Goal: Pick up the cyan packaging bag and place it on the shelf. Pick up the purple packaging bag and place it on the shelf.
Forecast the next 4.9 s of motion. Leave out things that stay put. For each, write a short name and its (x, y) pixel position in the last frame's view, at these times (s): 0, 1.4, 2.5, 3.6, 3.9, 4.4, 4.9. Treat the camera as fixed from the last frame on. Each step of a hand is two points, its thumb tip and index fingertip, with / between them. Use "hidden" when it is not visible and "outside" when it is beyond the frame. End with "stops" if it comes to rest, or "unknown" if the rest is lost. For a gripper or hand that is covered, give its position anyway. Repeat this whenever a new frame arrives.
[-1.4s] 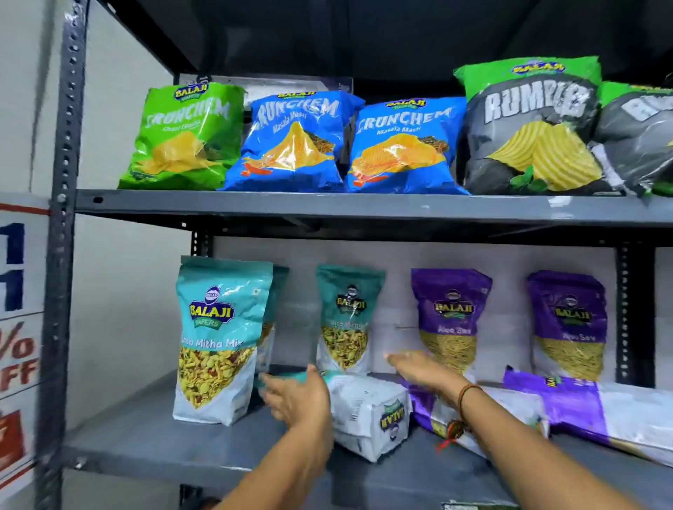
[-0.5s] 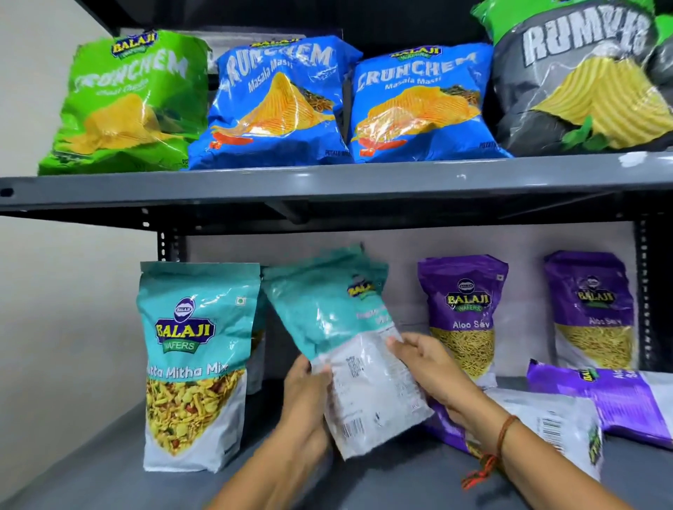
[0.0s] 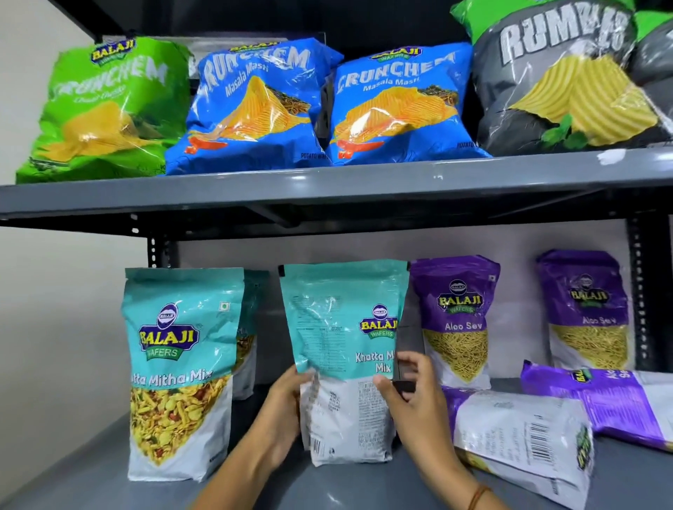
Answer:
cyan Balaji Khatta Mitha Mix bag: (345, 363) (342, 363) (321, 358) stops
purple Balaji Aloo Sev bag: (513, 436) (513, 436) (500, 427) (483, 361) (494, 371) (488, 361) (478, 356)
left hand: (318, 373)/(328, 365) (353, 419)/(322, 386) (517, 441)/(513, 420) (444, 379)/(480, 398) (460, 406)/(486, 421) (500, 418)/(474, 386) (518, 416)/(438, 374)
right hand: (376, 380)/(393, 362) (388, 421)/(372, 400) (499, 390)/(511, 408) (497, 442)/(520, 378) (503, 432)/(523, 386) (525, 428)/(528, 397) (534, 413)/(519, 380)

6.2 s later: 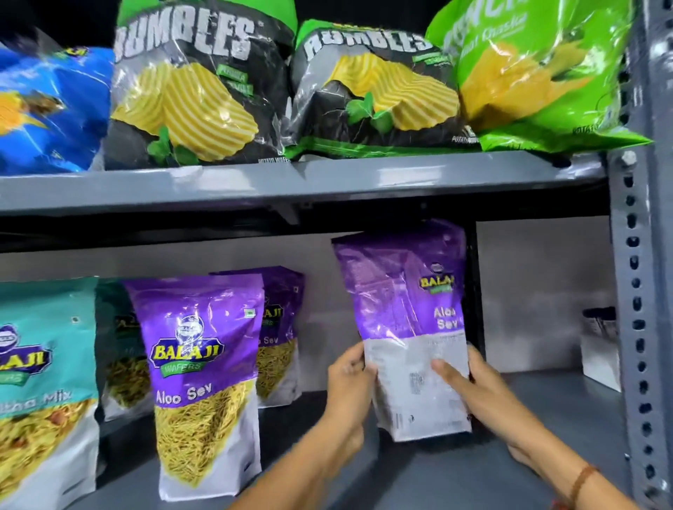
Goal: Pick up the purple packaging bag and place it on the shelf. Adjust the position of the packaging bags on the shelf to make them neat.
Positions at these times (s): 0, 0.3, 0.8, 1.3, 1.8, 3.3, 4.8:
purple Balaji Aloo Sev bag: (202, 386) (202, 386) (202, 386) (202, 386) (202, 386) (194, 381) (221, 385)
purple Balaji Aloo Sev bag: (410, 334) (408, 361) (416, 370) (412, 366) (407, 360) (405, 368) (405, 368)
left hand: (375, 379)/(398, 349) (373, 393)/(389, 377) (355, 377)/(395, 400) (388, 405)/(369, 376) (395, 432)/(382, 402) (172, 455)/(127, 383) outside
right hand: (433, 363)/(429, 341) (428, 407)/(432, 373) (388, 439)/(440, 374) (444, 428)/(437, 399) (443, 415)/(433, 396) (215, 454)/(257, 369) (2, 473)/(96, 381)

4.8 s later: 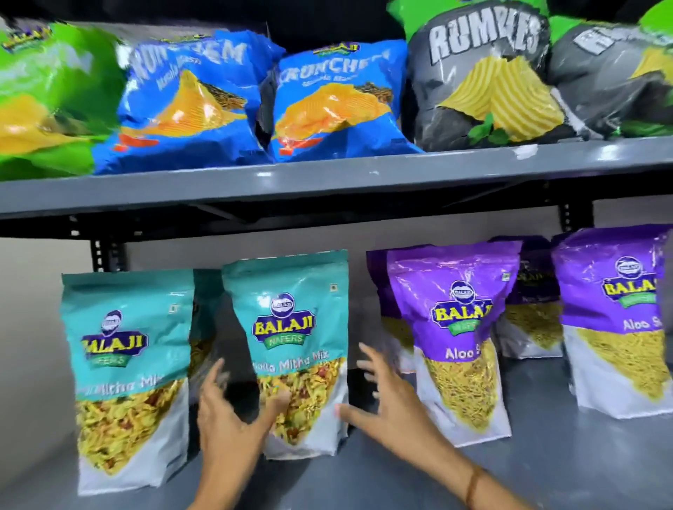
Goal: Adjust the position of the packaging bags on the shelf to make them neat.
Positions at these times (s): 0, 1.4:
cyan Balaji Khatta Mitha Mix bag: (130, 379) (171, 368)
left hand: (290, 395)/(226, 359) (117, 451)/(79, 405)
right hand: (332, 412)/(356, 341) (145, 461)/(199, 390)

